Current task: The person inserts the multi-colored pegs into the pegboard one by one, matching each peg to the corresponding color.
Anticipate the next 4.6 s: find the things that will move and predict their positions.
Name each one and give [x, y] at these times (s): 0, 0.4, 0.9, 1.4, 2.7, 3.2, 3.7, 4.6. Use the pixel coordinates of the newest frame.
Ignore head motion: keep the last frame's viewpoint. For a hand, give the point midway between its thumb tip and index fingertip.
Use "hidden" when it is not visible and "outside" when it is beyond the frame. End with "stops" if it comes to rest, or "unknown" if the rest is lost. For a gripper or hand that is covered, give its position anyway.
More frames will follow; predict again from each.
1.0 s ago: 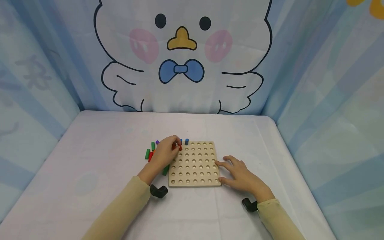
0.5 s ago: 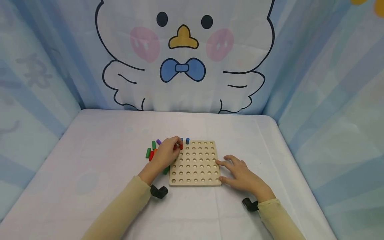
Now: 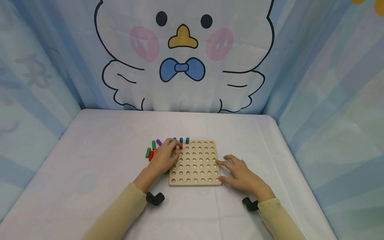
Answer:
red peg: [151, 155] hidden hidden hidden [151, 166] [156, 161] [164, 154] [185, 145]
green peg: [148, 153] [146, 152] [143, 150] [140, 149] [139, 153] stops
left hand: [181, 149] [167, 152] [154, 154] [149, 158] [156, 165] [163, 160] [172, 153] [187, 144]

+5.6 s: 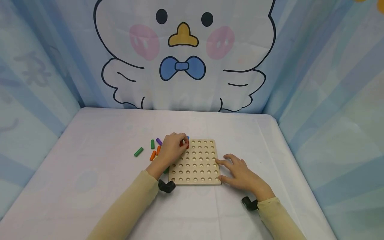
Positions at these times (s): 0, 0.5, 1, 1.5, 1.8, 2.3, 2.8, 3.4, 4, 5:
green peg: [167, 170] [167, 170] [167, 168] [167, 167] [166, 166] [165, 168] [165, 163] [168, 153] [172, 150] [174, 151]
left hand: [189, 143] [186, 145] [181, 153] [175, 162] [173, 166] [171, 166] [170, 164] [172, 153] [176, 149] [176, 148]

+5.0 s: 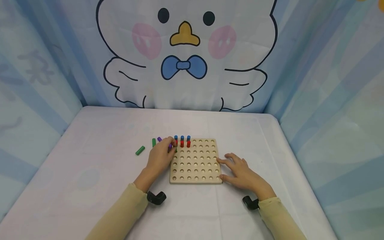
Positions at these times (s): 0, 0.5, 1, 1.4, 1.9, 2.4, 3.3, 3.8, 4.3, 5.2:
green peg: [140, 151] [140, 151] [140, 151] [141, 150] [141, 149] [142, 148] [143, 145] [146, 144] [156, 144] [175, 144]
left hand: [177, 146] [178, 147] [174, 150] [161, 147] [147, 149] [146, 149] [147, 145] [151, 142] [160, 142] [176, 141]

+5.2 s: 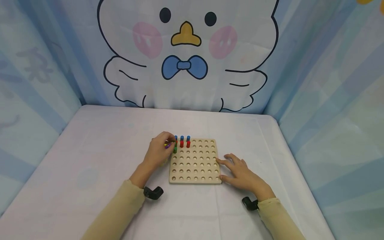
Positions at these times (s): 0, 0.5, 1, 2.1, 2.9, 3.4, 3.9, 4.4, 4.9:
green peg: [175, 144] [181, 149] stops
left hand: [176, 141] [182, 144] [182, 146] [178, 145] [161, 139] [157, 140] [157, 141] [157, 141] [160, 140]

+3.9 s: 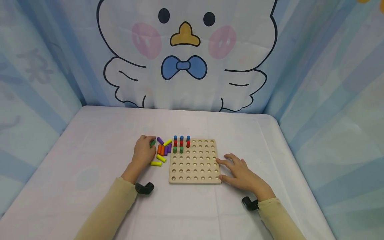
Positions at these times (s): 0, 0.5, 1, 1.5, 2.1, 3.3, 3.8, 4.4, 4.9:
green peg: [152, 143] [153, 142] [155, 141] [160, 140] [174, 142] [187, 150] stops
left hand: [156, 141] [157, 141] [160, 140] [163, 139] [172, 138] [188, 147] stops

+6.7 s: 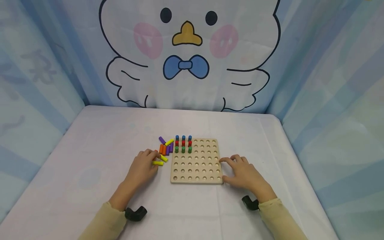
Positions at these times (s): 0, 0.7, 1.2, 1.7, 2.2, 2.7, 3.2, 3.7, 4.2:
yellow peg: [158, 163] [159, 163] [162, 158] [166, 155] [175, 155] stops
left hand: [159, 162] [163, 163] [164, 159] [170, 155] [175, 152] [176, 152] [177, 152] [176, 151] [174, 147]

